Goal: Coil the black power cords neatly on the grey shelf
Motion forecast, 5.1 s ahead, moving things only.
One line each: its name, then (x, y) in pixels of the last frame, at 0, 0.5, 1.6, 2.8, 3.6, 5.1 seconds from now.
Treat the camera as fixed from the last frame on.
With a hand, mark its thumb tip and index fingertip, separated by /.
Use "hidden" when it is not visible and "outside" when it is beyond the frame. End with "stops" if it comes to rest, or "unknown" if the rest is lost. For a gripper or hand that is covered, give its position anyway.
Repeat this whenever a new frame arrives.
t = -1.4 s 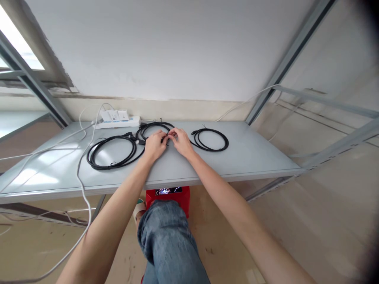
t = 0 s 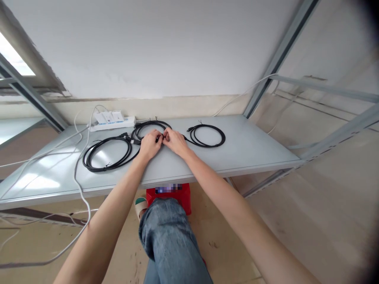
coiled black power cord: (154, 131) (154, 130) (151, 131) (154, 131) (153, 124) (170, 130)
small black twist tie: (163, 136) (162, 138) (161, 132) (236, 132) (236, 137) (236, 138)
left hand: (162, 137)/(163, 139) (161, 141)/(164, 138) (159, 134)/(159, 133) (162, 133)/(160, 140) (160, 130)/(156, 139) (177, 140)/(169, 147)
right hand: (165, 139)/(163, 136) (166, 141)/(164, 139) (166, 137)/(162, 133) (240, 136)/(236, 133) (240, 136)/(236, 130) (201, 136)/(202, 136)

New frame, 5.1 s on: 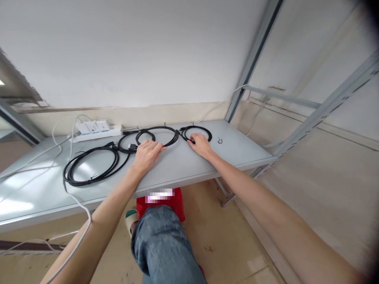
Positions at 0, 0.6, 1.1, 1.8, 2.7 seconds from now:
coiled black power cord: (158, 137) (168, 146) (168, 146) (157, 148) (146, 144)
left hand: (166, 147)/(158, 154) (174, 157)/(168, 160) (175, 158)/(169, 161) (148, 152)/(140, 154) (158, 155)/(159, 152)
right hand: (189, 141)/(189, 141) (191, 139)/(191, 141) (191, 135)/(190, 137) (190, 140)/(184, 134) (164, 141)/(167, 142)

